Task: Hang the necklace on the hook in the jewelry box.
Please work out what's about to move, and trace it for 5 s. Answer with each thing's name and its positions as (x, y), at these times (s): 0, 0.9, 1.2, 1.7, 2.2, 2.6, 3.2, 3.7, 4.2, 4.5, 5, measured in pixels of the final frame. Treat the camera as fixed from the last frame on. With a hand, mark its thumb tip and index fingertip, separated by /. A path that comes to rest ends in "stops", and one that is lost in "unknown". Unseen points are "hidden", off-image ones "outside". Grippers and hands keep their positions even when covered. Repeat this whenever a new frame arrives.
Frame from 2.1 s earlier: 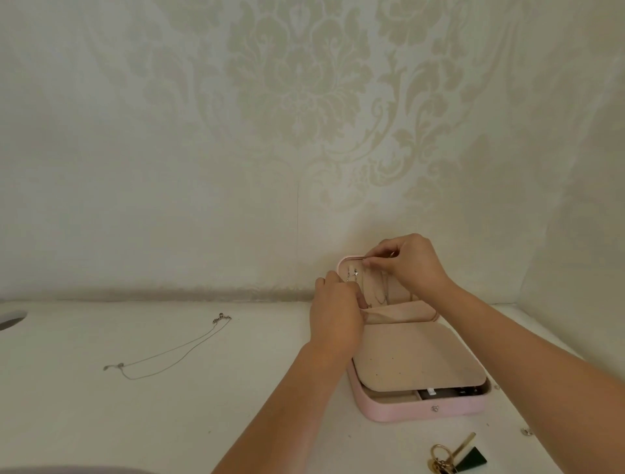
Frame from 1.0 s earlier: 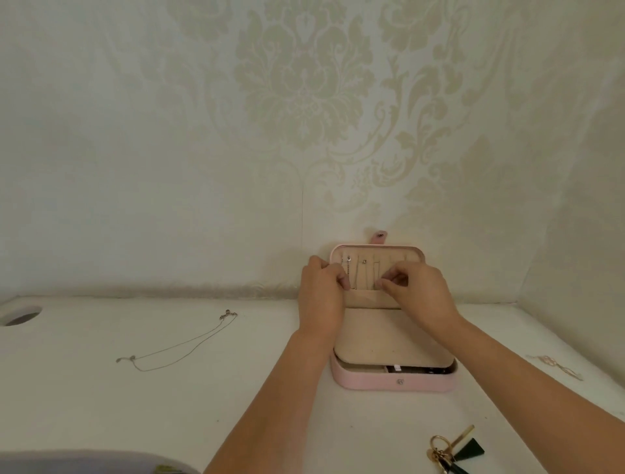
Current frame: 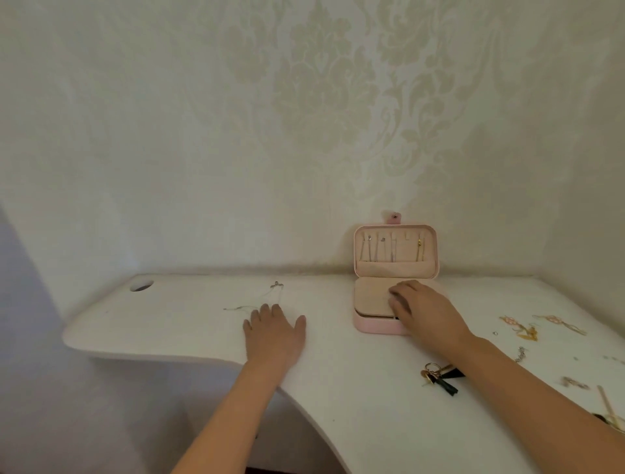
silver pendant necklace: (262, 301) (327, 360) (333, 367) (341, 378) (349, 377) (357, 367) (411, 342) (417, 310) (401, 245) (415, 214) (406, 212)
left hand: (300, 313)/(273, 304) (374, 430)/(369, 375) (344, 439)/(355, 387) (302, 349)/(287, 343) (295, 341)/(288, 351) (351, 310)/(350, 325) (402, 271)/(405, 285) (400, 254)/(403, 274) (408, 236)/(416, 250) (414, 246)/(415, 247) (409, 252)/(409, 251)
right hand: (391, 296)/(388, 284) (355, 340)/(341, 346) (369, 344)/(357, 350) (385, 375)/(387, 373) (391, 383)/(396, 379) (353, 336)/(340, 322) (403, 287)/(412, 287) (404, 263)/(408, 281) (415, 189)/(409, 193) (423, 167)/(418, 171) (412, 161)/(409, 164)

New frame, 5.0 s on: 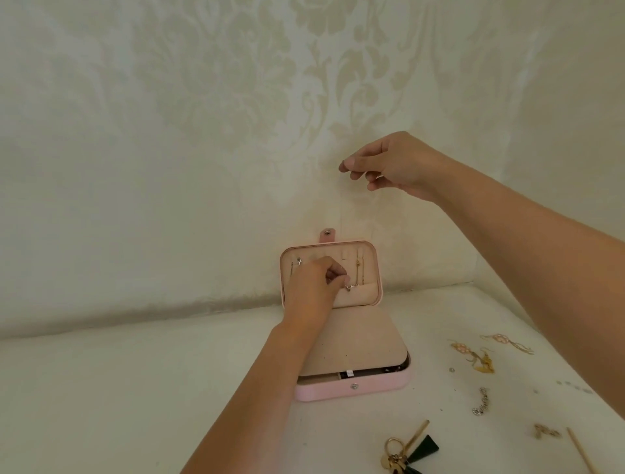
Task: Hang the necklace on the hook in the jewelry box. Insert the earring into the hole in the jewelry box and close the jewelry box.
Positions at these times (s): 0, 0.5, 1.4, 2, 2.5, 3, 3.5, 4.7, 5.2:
pink jewelry box: (342, 323) (342, 323) (342, 323) (342, 323) (342, 323) (342, 323) (342, 323) (337, 325) (319, 364)
silver pendant necklace: (343, 230) (332, 240) (338, 250) (333, 271) (331, 272) (326, 273) (325, 274) (344, 350) (344, 350)
left hand: (348, 277)/(348, 276) (345, 275)/(342, 276) (344, 290)/(334, 291) (344, 290)/(334, 289) (343, 291)/(333, 291) (342, 292)/(332, 292) (341, 292)/(332, 292) (299, 284)/(303, 300) (267, 318)/(277, 323)
right hand: (346, 164)/(342, 168) (336, 180)/(333, 182) (340, 194)/(343, 191) (335, 242)/(332, 238) (341, 244)/(340, 240) (337, 243)/(334, 240) (343, 249)/(341, 248) (379, 367)/(374, 331) (380, 397)/(369, 363)

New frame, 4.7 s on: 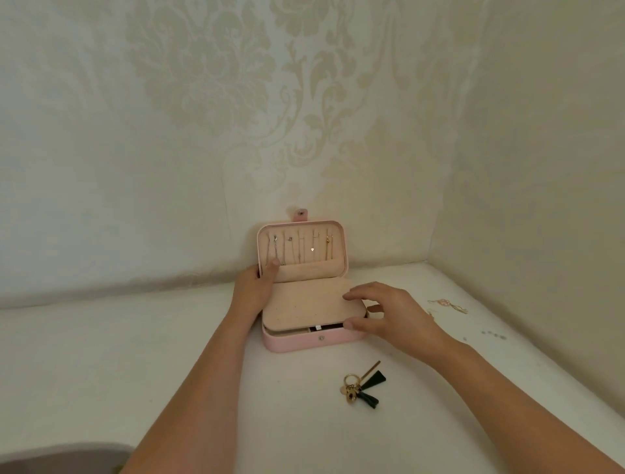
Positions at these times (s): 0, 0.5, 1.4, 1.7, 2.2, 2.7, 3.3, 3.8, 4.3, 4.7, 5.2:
pink jewelry box: (309, 290) (292, 318) (286, 383) (283, 373) (288, 352) (292, 351) (297, 353) (298, 349) (302, 349) stops
pink flower drop earring: (449, 305) (449, 305) (449, 305) (449, 305) (449, 305) (449, 305) (445, 306) (425, 297) (398, 286) (349, 275) (304, 301)
left hand: (276, 258)/(279, 272) (247, 285)/(256, 291) (185, 317)/(237, 310) (245, 343)/(241, 332) (254, 323)/(245, 306) (283, 293)/(250, 272) (287, 289)/(258, 268) (271, 280)/(249, 257) (251, 277)/(251, 269) stops
right hand: (342, 321)/(339, 294) (341, 342)/(333, 316) (312, 292)/(325, 254) (302, 328)/(308, 282) (435, 335)/(428, 335) (453, 347)/(464, 344) (443, 303)/(440, 296) (454, 302)/(443, 300) (395, 272)/(392, 274) (347, 260)/(333, 261) (292, 293)/(285, 277)

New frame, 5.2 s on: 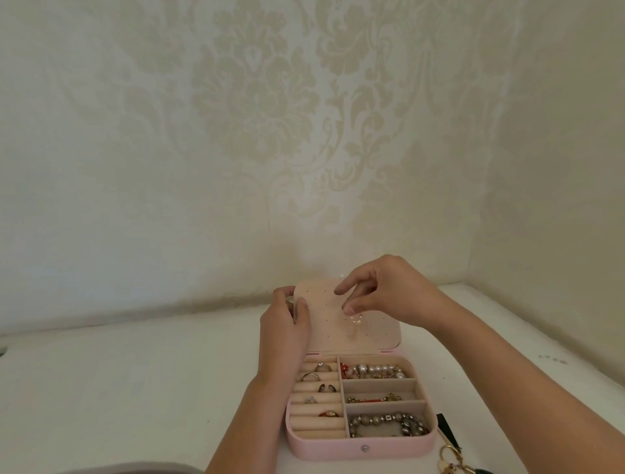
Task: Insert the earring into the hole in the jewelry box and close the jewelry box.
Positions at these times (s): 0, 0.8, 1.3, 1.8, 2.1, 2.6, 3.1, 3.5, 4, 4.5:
pink flower drop earring: (355, 320) (328, 321) (328, 322) (328, 324) (329, 325) (325, 323) (331, 326) (321, 326) stops
left hand: (299, 294)/(299, 288) (315, 298)/(303, 268) (324, 302)/(321, 291) (311, 296)/(319, 294) (314, 299)/(319, 293) (325, 312)/(326, 294) (333, 306)/(325, 293) (338, 306)/(318, 288) (328, 302)/(317, 292) (325, 300)/(317, 292)
right hand: (344, 312)/(335, 296) (333, 308)/(328, 307) (330, 307)/(329, 314) (336, 310)/(332, 312) (340, 315)/(333, 316) (331, 309)/(323, 309) (349, 304)/(338, 298) (432, 291)/(428, 286) (458, 340)/(456, 328) (447, 333)/(445, 325)

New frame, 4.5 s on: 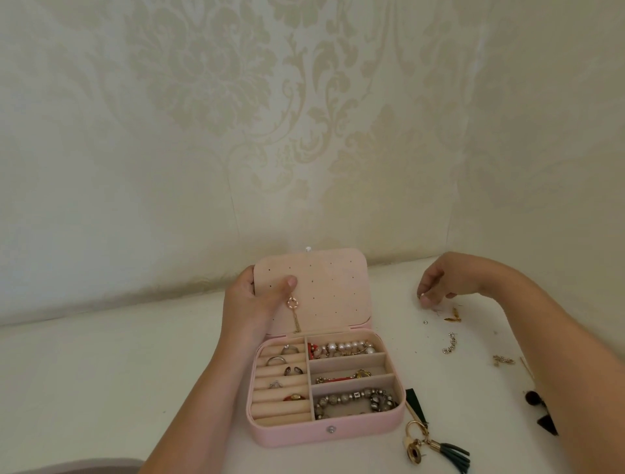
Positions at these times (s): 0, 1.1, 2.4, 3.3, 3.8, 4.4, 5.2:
pink flower drop earring: (431, 304) (324, 273) (297, 300) (300, 303) (312, 299) (302, 306) (310, 309)
left hand: (291, 279)/(282, 271) (286, 277)/(276, 273) (278, 274)/(270, 270) (282, 273)/(274, 270) (284, 269)/(275, 273) (291, 270)/(281, 276) (301, 285)/(294, 273)
right hand: (422, 307)/(419, 299) (315, 268)/(315, 264) (298, 281)/(298, 283) (301, 283)/(301, 290) (300, 285)/(317, 233) (295, 285)/(309, 252) (302, 295)/(313, 285)

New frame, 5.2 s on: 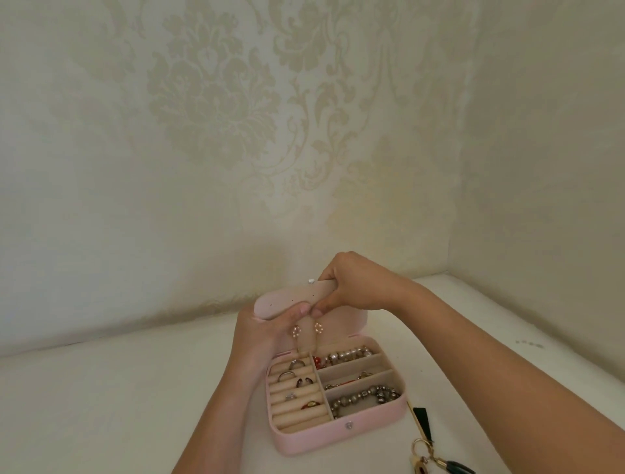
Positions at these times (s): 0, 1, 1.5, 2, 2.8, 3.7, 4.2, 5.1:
gold leaf drop earring: hidden (458, 333) (452, 336) (402, 269) (264, 315) (265, 339) stops
left hand: (309, 308)/(303, 296) (301, 307)/(294, 300) (290, 292)/(296, 297) (271, 288)/(286, 297) (253, 294)/(267, 303) (273, 315)/(277, 317) (267, 319)/(278, 315) (281, 312)/(279, 303)
right hand: (310, 317)/(320, 306) (449, 321)/(454, 316) (447, 329)/(444, 322) (401, 244)/(404, 244) (278, 295)/(270, 297) (285, 308)/(273, 311) (289, 306)/(274, 311) (287, 304)/(279, 306)

